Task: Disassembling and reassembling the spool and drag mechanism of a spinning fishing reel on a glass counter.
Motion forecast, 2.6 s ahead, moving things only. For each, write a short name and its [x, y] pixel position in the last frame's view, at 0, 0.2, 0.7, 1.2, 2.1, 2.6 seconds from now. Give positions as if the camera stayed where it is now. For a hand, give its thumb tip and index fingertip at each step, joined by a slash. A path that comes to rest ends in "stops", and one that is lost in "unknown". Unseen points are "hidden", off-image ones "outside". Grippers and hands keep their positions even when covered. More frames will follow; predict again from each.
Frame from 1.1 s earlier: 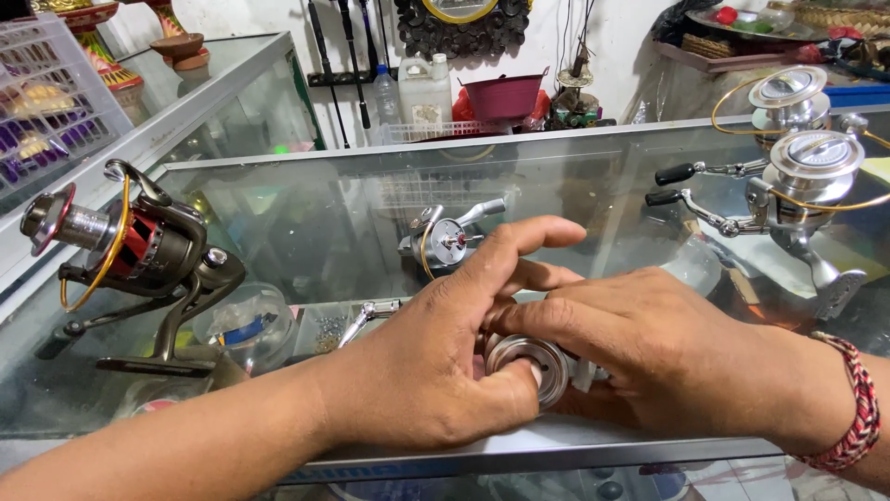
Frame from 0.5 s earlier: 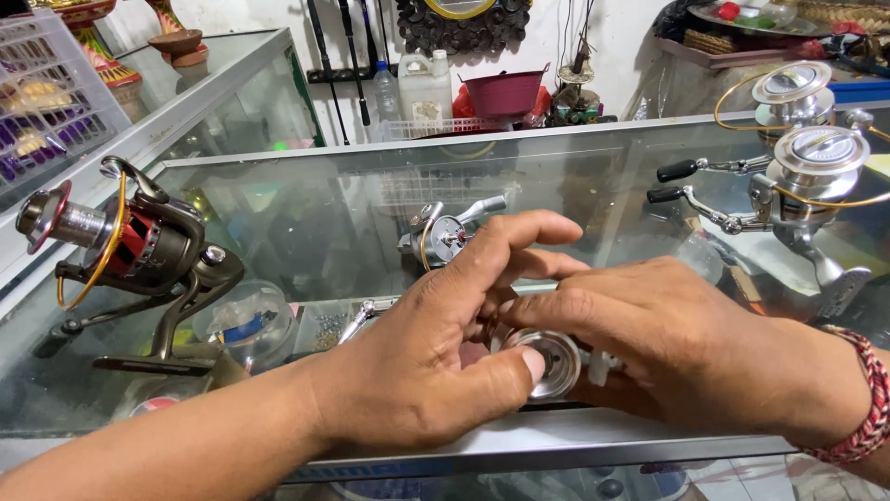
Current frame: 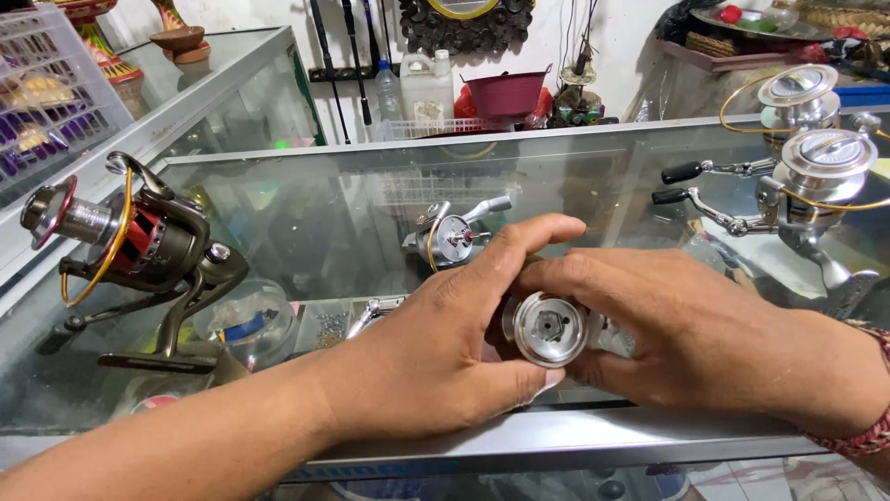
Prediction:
silver and gold reel spool: [545, 328] [541, 325] [536, 308] [522, 296] [504, 280] [519, 303]
crumpled white tissue: [610, 335] [607, 314] [602, 239] [606, 242] [586, 237] [551, 285]
left hand: [544, 381]/[580, 229] [551, 364]/[579, 222] [560, 355]/[570, 282] [526, 269]/[543, 271] [529, 311]/[541, 261] [528, 332]/[552, 296]
right hand: [572, 368]/[518, 286] [607, 354]/[567, 280] [616, 230]/[598, 232] [639, 271]/[594, 247] [594, 241]/[566, 234] [588, 295]/[563, 274]

